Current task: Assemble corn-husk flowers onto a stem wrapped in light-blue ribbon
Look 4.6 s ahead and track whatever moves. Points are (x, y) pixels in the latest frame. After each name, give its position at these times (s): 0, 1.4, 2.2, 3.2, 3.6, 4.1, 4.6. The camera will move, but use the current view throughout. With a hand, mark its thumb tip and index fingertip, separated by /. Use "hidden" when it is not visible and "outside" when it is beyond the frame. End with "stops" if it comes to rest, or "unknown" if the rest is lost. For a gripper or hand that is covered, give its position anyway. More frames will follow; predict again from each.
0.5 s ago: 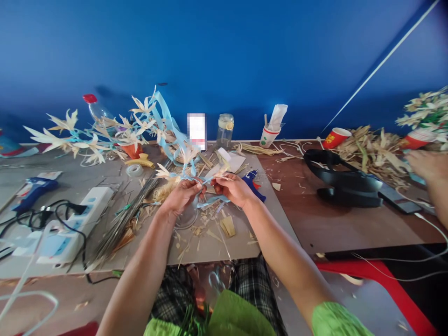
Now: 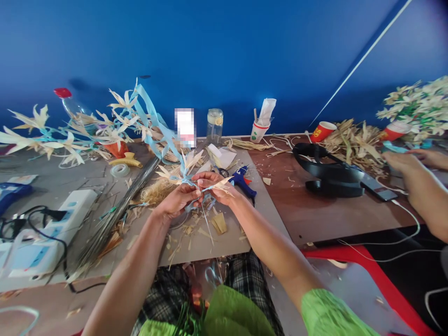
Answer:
corn-husk flower stem wrapped in blue ribbon: (190, 183) (194, 180) (186, 174) (158, 169) (146, 170) (141, 170) (162, 171)
long light-blue ribbon: (204, 198) (200, 198) (199, 198) (192, 196) (187, 194) (187, 194) (194, 193)
left hand: (202, 193)/(200, 198) (203, 191)/(200, 195) (197, 184)/(197, 186) (171, 173)/(169, 177) (157, 170)/(158, 174) (154, 170)/(154, 173) (174, 175)/(176, 180)
right hand: (198, 183)/(193, 180) (201, 176)/(202, 176) (198, 180)/(197, 178) (198, 153)/(196, 145) (194, 148)/(190, 134) (194, 145)/(190, 135) (191, 173)/(189, 178)

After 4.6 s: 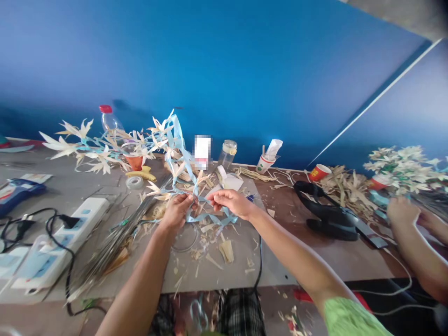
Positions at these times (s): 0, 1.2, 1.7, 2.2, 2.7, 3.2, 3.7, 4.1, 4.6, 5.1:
corn-husk flower stem wrapped in blue ribbon: (185, 192) (193, 196) (195, 197) (195, 196) (205, 192) (201, 191) (198, 190) (193, 188) (190, 187) (188, 187)
long light-blue ribbon: (211, 217) (212, 221) (223, 227) (226, 222) (222, 219) (224, 207) (238, 213) (240, 221) (225, 229) (213, 227)
left hand: (195, 197)/(194, 201) (204, 197)/(202, 195) (204, 201)/(204, 198) (206, 205)/(206, 203) (208, 209)/(208, 204) (210, 206)/(205, 204) (205, 200)/(202, 199) (200, 201)/(197, 198) (196, 195)/(191, 195) (194, 195)/(190, 195)
right hand: (213, 198)/(208, 201) (202, 217)/(206, 220) (215, 203)/(210, 213) (225, 193)/(214, 193) (224, 188)/(225, 192) (236, 186)/(235, 178) (276, 182)/(265, 186) (276, 183)/(272, 178) (241, 219)/(238, 217) (225, 230)/(220, 237)

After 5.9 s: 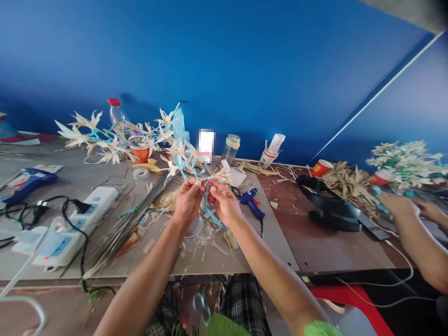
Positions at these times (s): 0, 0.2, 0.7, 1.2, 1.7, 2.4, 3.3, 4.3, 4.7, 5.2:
corn-husk flower stem wrapped in blue ribbon: (197, 175) (201, 175) (212, 179) (211, 180) (210, 179) (207, 179) (202, 179) (199, 177) (197, 177) (202, 177)
long light-blue ribbon: (212, 215) (214, 216) (225, 226) (219, 232) (218, 231) (216, 231) (214, 233) (214, 232) (214, 230) (216, 229)
blue hot glue gun: (250, 200) (250, 200) (250, 200) (250, 200) (250, 200) (250, 200) (249, 198) (276, 191) (240, 197) (238, 198)
left hand: (203, 182)/(199, 185) (207, 184)/(203, 186) (217, 190)/(211, 191) (216, 192)/(210, 193) (213, 188)/(208, 190) (210, 185)/(207, 187) (207, 186)/(203, 188) (203, 186)/(200, 187) (200, 185)/(197, 185) (205, 187)/(203, 187)
right hand: (211, 187)/(206, 182) (210, 181)/(209, 182) (216, 183)/(216, 185) (215, 183)/(216, 188) (213, 185)/(213, 184) (215, 184)/(212, 183) (248, 199)/(250, 194) (266, 200)/(259, 194) (228, 201)/(224, 199) (226, 203)/(227, 207)

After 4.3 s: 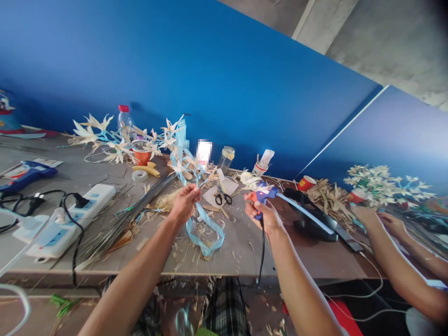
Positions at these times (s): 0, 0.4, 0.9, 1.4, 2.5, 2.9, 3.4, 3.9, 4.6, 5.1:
corn-husk flower stem wrapped in blue ribbon: (197, 181) (196, 181) (200, 182) (199, 182) (199, 183) (199, 183) (205, 185) (207, 187) stops
blue hot glue gun: (264, 197) (233, 201) (231, 202) (232, 203) (235, 206) (236, 200) (240, 197) stops
left hand: (201, 189)/(197, 190) (198, 188)/(195, 189) (202, 190)/(200, 191) (201, 190)/(197, 193) (203, 188)/(201, 192) (202, 188)/(204, 190) (208, 195)/(207, 201) (209, 195)/(213, 197) (209, 195)/(206, 204) (210, 195)/(210, 202)
right hand: (255, 205)/(249, 200) (222, 204)/(218, 203) (220, 205)/(221, 211) (220, 208)/(224, 215) (223, 210)/(222, 214) (226, 205)/(226, 212) (234, 204)/(230, 211) (235, 207)/(232, 214) stops

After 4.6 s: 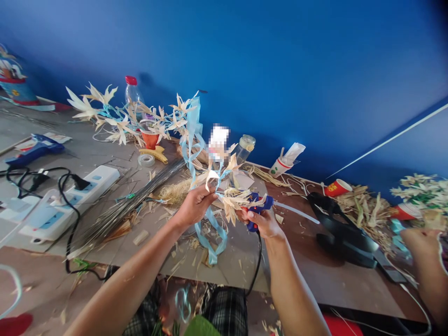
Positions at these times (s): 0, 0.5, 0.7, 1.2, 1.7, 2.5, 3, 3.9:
left hand: (219, 194)/(214, 203) (220, 194)/(219, 201) (220, 195)/(222, 199) (219, 193)/(216, 203) stops

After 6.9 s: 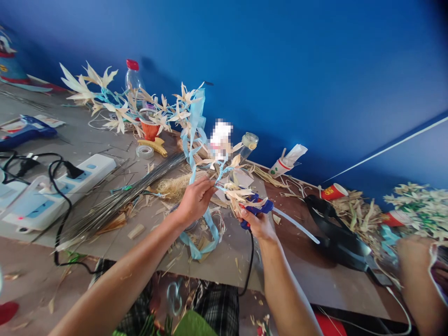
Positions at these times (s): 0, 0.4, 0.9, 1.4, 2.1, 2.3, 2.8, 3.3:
corn-husk flower stem wrapped in blue ribbon: (219, 179) (219, 179) (220, 179) (220, 179) (220, 178) (218, 177) (212, 170) (210, 166)
blue hot glue gun: (257, 207) (257, 208) (257, 207) (258, 206) (261, 193) (260, 193) (264, 196) (247, 199)
left hand: (216, 187)/(216, 193) (216, 187)/(217, 193) (216, 187)/(218, 192) (217, 188)/(219, 191) (218, 188)/(212, 200) (216, 187)/(214, 197) (213, 182)/(214, 185) (211, 181)/(212, 181)
right hand: (241, 211)/(238, 213) (241, 210)/(238, 212) (240, 210)/(240, 215) (243, 211)/(242, 217) (251, 190)/(250, 193) (250, 191)/(250, 194) (253, 193)/(248, 190) (237, 204)/(240, 202)

